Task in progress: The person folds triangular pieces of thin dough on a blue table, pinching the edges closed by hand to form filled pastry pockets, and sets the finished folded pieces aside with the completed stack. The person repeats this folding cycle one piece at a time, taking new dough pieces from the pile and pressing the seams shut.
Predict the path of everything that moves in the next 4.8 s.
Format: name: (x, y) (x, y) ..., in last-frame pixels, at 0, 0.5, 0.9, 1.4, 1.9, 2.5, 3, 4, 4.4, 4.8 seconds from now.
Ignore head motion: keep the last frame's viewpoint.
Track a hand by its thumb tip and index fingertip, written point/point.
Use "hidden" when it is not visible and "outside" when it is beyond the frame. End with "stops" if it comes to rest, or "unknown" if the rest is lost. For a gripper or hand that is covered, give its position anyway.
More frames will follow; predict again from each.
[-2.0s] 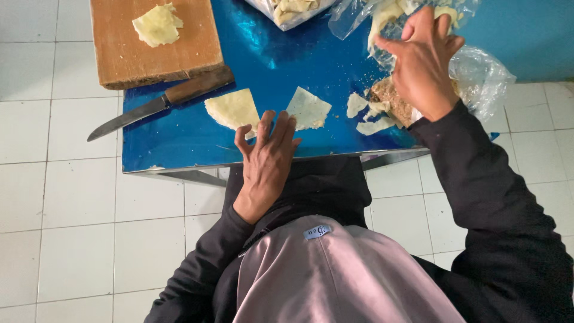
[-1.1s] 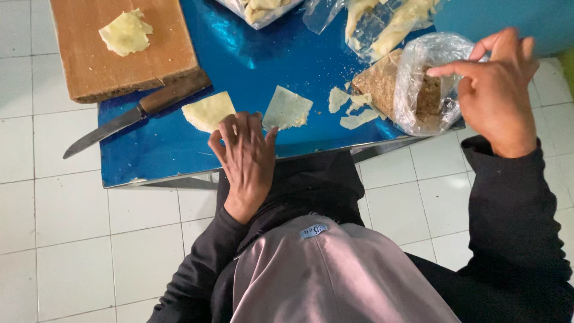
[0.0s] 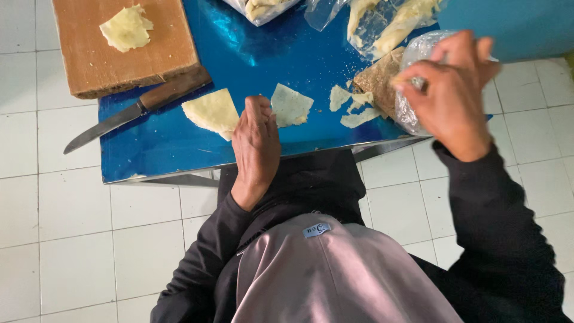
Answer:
thin triangular dough wrapper: (291, 106) (294, 105) (294, 105) (295, 101) (290, 102) (293, 101) (289, 98) (288, 98) (288, 95) (285, 90)
left hand: (269, 112)/(265, 103) (287, 113)/(277, 99) (290, 126)/(282, 100) (285, 116)/(286, 101) (288, 120)/(292, 108) (285, 104)/(288, 99) (292, 107)/(288, 105) (287, 104)/(280, 98) (280, 101)/(275, 92) (271, 95)/(270, 87)
right hand: (401, 92)/(408, 90) (316, 109)/(291, 105) (324, 121)/(307, 108) (327, 112)/(325, 106) (305, 118)/(297, 103) (297, 102)/(299, 95) (296, 107)/(297, 99) (291, 106)/(295, 96) (294, 100)/(292, 88) (294, 93)/(286, 82)

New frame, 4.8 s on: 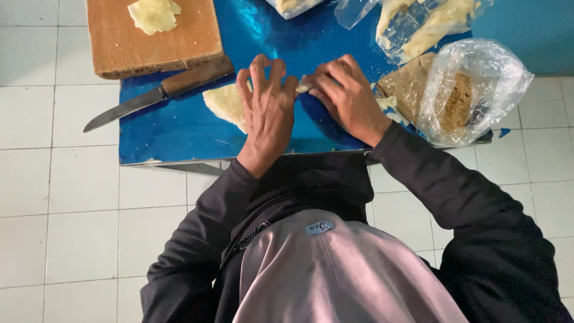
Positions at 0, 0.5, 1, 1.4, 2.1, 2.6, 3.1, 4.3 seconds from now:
thin triangular dough wrapper: (304, 87) (296, 83) (297, 97) hidden hidden hidden hidden hidden
stack of triangular dough wrappers: (227, 104) (227, 104) (242, 105) (251, 97) (261, 98) (264, 98) (267, 100) (273, 102)
left hand: (289, 90)/(289, 82) (224, 98)/(193, 83) (230, 98)/(212, 92) (233, 85)/(218, 81) (265, 91)/(245, 76) (262, 92)/(250, 76) (262, 94)/(252, 78) (272, 93)/(259, 84)
right hand: (313, 90)/(307, 78) (305, 88)/(303, 78) (310, 99)/(307, 94) (292, 50)/(290, 45) (274, 87)/(268, 91) (273, 97)/(271, 94) (275, 90)/(269, 90) (278, 88)/(277, 91)

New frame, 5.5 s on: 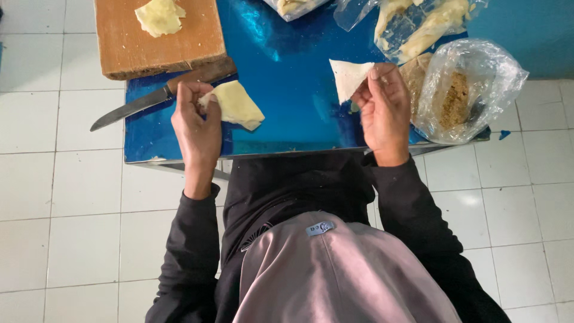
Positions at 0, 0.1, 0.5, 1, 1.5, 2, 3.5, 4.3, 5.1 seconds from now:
thin triangular dough wrapper: (349, 78) (340, 91) (313, 116) (310, 116) (311, 116) (309, 116) (310, 116) (292, 116) (302, 113)
left hand: (213, 98)/(209, 92) (209, 95)/(205, 89) (298, 137)/(300, 113) (308, 151)/(309, 126) (311, 153)/(305, 124) (312, 154)/(306, 125) (302, 144)/(295, 118) (350, 98)/(344, 89) (293, 118)/(293, 100)
right hand: (371, 66)/(371, 77) (350, 86)/(351, 87) (351, 85)/(337, 73) (413, 48)/(390, 45) (361, 91)/(329, 94) (344, 107)/(312, 96) (502, 109)/(475, 102) (446, 107)/(453, 110) (303, 120)/(310, 116)

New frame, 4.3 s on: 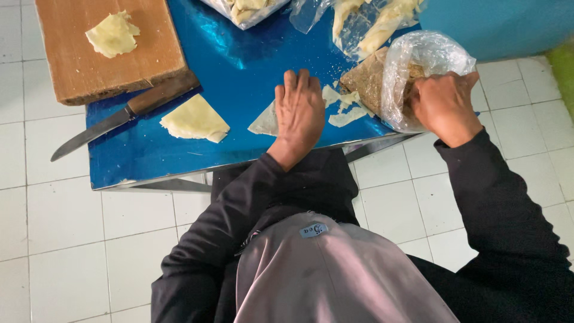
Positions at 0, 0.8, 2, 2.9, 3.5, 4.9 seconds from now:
thin triangular dough wrapper: (266, 121) (275, 117) (284, 119) (282, 119) (283, 114) (279, 111)
left hand: (321, 98)/(314, 89) (267, 123)/(264, 106) (261, 121)/(258, 118) (282, 138)/(275, 115) (271, 112)/(275, 112) (278, 123)/(275, 109)
right hand: (414, 96)/(421, 98) (276, 124)/(283, 119) (312, 118)/(310, 113) (302, 131)/(297, 123) (292, 114)/(291, 112) (291, 113)/(289, 107)

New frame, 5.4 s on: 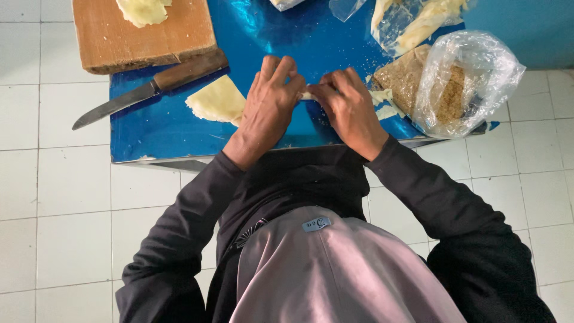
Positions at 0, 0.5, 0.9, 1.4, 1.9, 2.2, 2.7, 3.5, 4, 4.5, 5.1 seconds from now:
stack of triangular dough wrappers: (217, 100) (217, 100) (217, 100) (237, 100) (240, 96) (249, 95) (250, 95) (253, 94) (271, 115) (329, 85) (287, 91)
thin triangular dough wrapper: (306, 95) (303, 86) (304, 83) hidden hidden hidden hidden hidden hidden hidden hidden
left hand: (299, 96)/(300, 88) (245, 88)/(238, 74) (212, 109)/(182, 100) (218, 95)/(202, 93) (220, 83)/(222, 88) (249, 94)/(228, 86) (245, 94)/(229, 86) (249, 93)/(235, 85) (243, 100)/(239, 83) (297, 102)/(291, 75) (282, 98)/(278, 95)
right hand: (318, 97)/(310, 88) (312, 95)/(308, 79) (312, 88)/(311, 80) outside (252, 103)/(252, 94) (258, 93)/(260, 93) (254, 90)/(256, 91) (260, 86)/(261, 93) (273, 115)/(270, 85) (337, 83)/(347, 55) (296, 93)/(300, 88)

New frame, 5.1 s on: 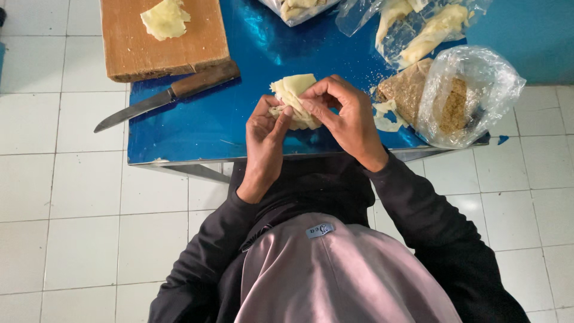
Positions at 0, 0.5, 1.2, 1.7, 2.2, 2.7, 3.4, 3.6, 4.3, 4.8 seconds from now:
stack of triangular dough wrappers: (294, 100) (281, 107) (282, 110) (244, 108) (240, 111) stops
thin triangular dough wrapper: hidden (310, 96) (307, 96) (312, 113) (317, 117) (322, 116) (318, 115) (323, 115) (318, 116) (318, 116)
left hand: (290, 107)/(285, 105) (281, 104)/(267, 99) (275, 106)/(266, 100) (228, 108)/(216, 86) (218, 110)/(210, 88) (306, 144)/(308, 118) (315, 154)/(313, 124) (315, 153)/(313, 125) (304, 135)/(294, 116) (294, 124)/(293, 116)
right hand: (303, 103)/(307, 98) (327, 95)/(325, 99) (336, 96)/(322, 88) (318, 131)/(318, 124) (426, 42)/(398, 40) (406, 55)/(382, 57) (345, 113)/(317, 100) (350, 105)/(319, 93) (467, 85)/(455, 85) (436, 117)/(442, 119)

